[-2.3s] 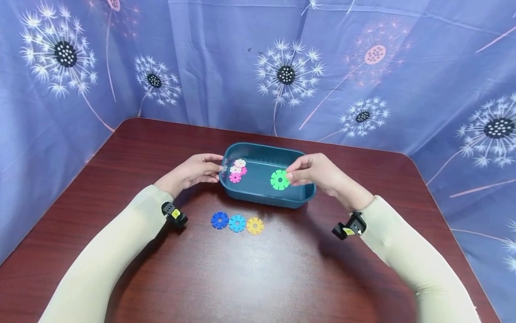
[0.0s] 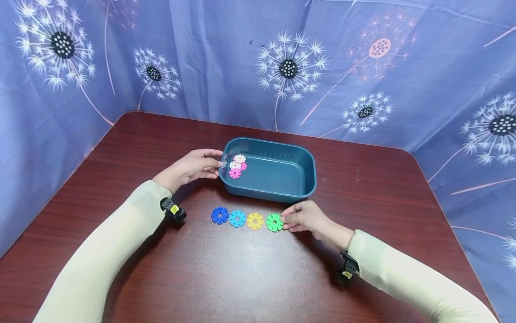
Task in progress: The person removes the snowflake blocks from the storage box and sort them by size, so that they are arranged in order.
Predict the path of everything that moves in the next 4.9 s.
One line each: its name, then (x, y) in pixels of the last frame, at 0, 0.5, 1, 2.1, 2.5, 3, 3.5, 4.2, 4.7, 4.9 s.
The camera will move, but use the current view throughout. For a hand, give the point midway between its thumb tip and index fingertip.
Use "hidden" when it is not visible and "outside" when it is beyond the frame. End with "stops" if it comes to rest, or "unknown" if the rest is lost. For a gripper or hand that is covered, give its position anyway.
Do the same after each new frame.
right hand: (283, 219) (282, 219) (281, 220) (277, 177) (262, 151) (250, 153) (242, 158) (239, 162) (239, 158) (241, 157)

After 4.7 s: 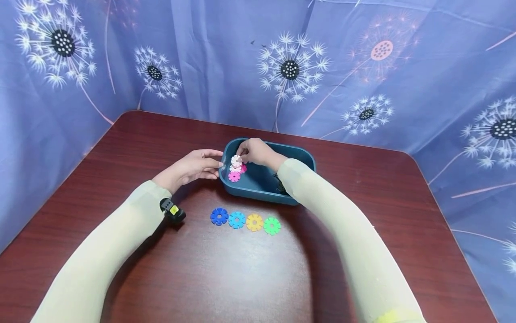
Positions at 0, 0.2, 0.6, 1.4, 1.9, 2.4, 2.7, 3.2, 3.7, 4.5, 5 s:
small white snowflake block: (236, 161) (237, 161) (238, 159) (281, 168) (294, 208) (295, 223) (292, 226) stops
right hand: (240, 159) (241, 157) (241, 156) (289, 165) (303, 205) (304, 222) (300, 224) (298, 226) (297, 227) (297, 211) (270, 158)

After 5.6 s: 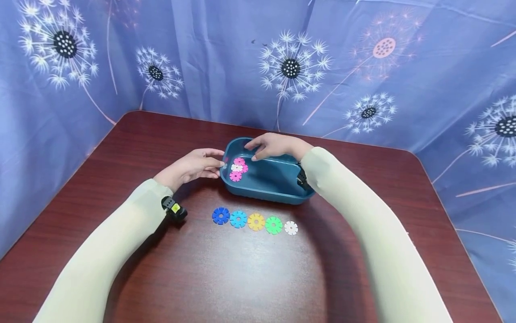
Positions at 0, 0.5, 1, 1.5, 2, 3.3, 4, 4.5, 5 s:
small pink snowflake block: (239, 161) (239, 161) (238, 167) (242, 167) (253, 156) (306, 219) (307, 229) stops
right hand: (252, 154) (243, 159) (240, 166) (245, 163) (257, 152) (313, 217) (313, 226) stops

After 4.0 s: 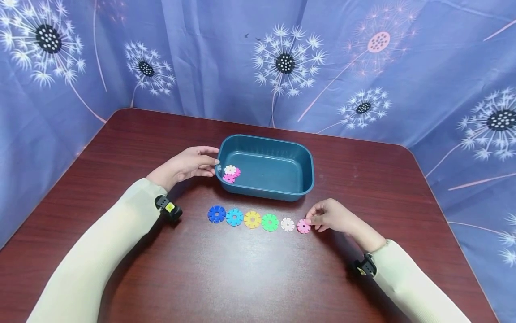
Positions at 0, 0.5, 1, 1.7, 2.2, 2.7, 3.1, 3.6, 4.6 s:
small magenta snowflake block: (229, 179) (229, 179) (229, 179) (229, 179) (229, 179) (229, 179) (228, 178) (228, 176) (260, 160)
right hand: (309, 223) (307, 223) (307, 222) (307, 194) (266, 149) (241, 164) (232, 174) (231, 175) (266, 156)

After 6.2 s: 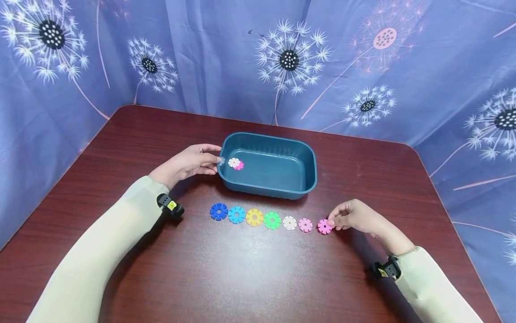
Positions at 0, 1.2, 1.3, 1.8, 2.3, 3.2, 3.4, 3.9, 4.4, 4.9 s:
right hand: (332, 224) (328, 225) (328, 225) (328, 222) (326, 163) (260, 145) (250, 148) (239, 157) (238, 162) (244, 154)

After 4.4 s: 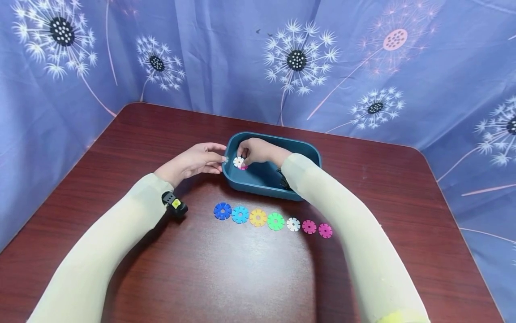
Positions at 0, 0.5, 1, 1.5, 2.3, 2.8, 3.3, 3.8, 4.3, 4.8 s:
small white snowflake block: (239, 162) (244, 158) (282, 157) (315, 181) (342, 229) (343, 231) stops
right hand: (243, 162) (250, 154) (288, 154) (321, 177) (350, 227) (351, 228) (348, 231) (348, 224) (320, 159) (268, 146)

